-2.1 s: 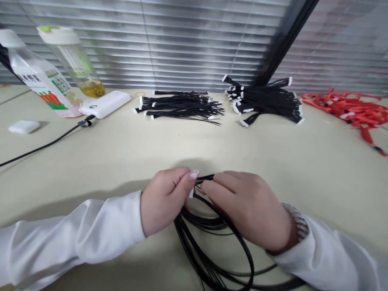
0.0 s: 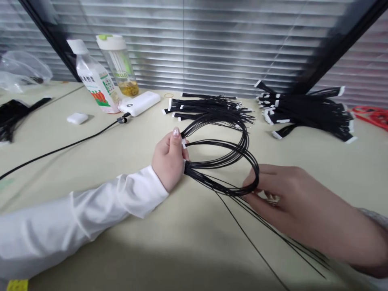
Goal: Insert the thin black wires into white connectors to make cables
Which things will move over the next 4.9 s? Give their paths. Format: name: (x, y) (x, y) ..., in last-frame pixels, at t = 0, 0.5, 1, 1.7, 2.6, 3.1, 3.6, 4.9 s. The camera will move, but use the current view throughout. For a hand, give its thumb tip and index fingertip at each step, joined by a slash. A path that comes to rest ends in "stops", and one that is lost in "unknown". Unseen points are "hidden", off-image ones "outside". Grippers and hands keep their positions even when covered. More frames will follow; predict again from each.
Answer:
left hand: (179, 127)/(188, 147) (182, 135)/(192, 157) (185, 136)/(190, 160) (209, 159)/(203, 183) (206, 159)/(202, 185) (207, 160)/(203, 187) (208, 160)/(203, 188) (222, 172)/(213, 194)

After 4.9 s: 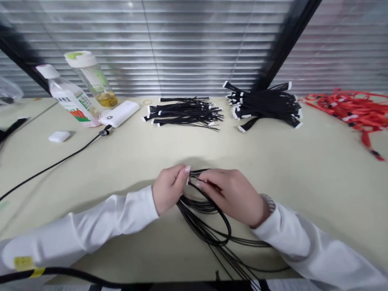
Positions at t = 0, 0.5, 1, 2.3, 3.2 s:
left hand: (191, 168)/(186, 186) (190, 164)/(188, 183) (172, 152)/(179, 168) (182, 159)/(183, 179) (188, 169)/(186, 187)
right hand: (201, 183)/(201, 186) (202, 182)/(208, 181) (194, 197)/(198, 201) (254, 169)/(243, 151) (213, 182)/(223, 196)

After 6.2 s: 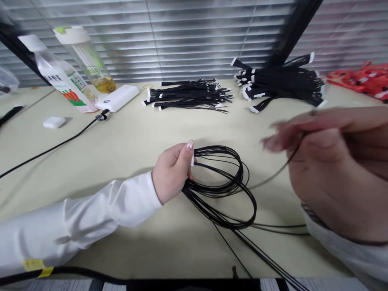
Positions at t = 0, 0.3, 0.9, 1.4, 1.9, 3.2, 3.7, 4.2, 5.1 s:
left hand: (194, 141)/(193, 166) (197, 143)/(195, 167) (199, 150)/(195, 174) (200, 153)/(196, 177) (205, 155)/(198, 178) (195, 142)/(194, 165) (195, 141)/(194, 165) (196, 143)/(194, 167) (203, 152)/(198, 176)

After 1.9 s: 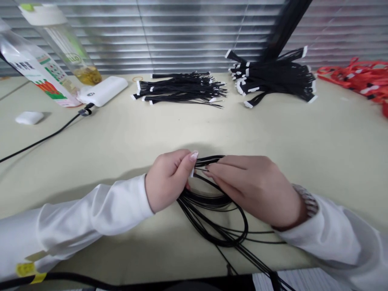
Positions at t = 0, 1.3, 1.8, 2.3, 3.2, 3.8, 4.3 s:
left hand: (198, 153)/(191, 177) (188, 139)/(187, 163) (187, 138)/(187, 163) (188, 140)/(187, 166) (196, 150)/(191, 174) (197, 144)/(191, 168) (184, 134)/(187, 160)

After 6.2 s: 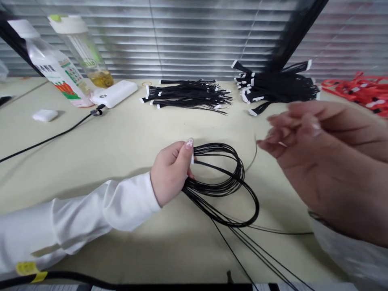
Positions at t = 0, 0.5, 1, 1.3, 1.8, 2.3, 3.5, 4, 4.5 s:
left hand: (192, 141)/(191, 165) (186, 136)/(190, 160) (191, 138)/(192, 162) (194, 143)/(191, 169) (196, 145)/(193, 172) (199, 146)/(194, 173) (192, 141)/(191, 165) (191, 140)/(192, 164) (195, 141)/(193, 167)
right hand: (291, 126)/(286, 118) (252, 200)/(258, 208) (343, 141)/(343, 103) (231, 165)/(224, 165) (229, 171)/(225, 176) (227, 175)/(220, 178) (204, 200)/(222, 214) (231, 184)/(236, 195) (266, 144)/(253, 132)

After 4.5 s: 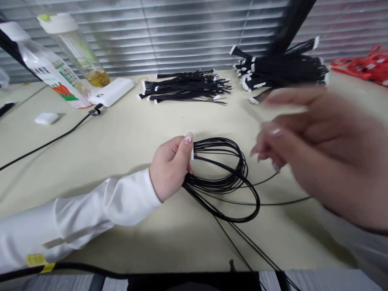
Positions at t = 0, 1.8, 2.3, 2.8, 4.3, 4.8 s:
left hand: (191, 133)/(192, 160) (183, 126)/(188, 151) (183, 125)/(184, 152) (185, 131)/(188, 156) (182, 123)/(183, 148) (184, 124)/(184, 148)
right hand: (265, 130)/(250, 118) (234, 189)/(263, 205) unknown

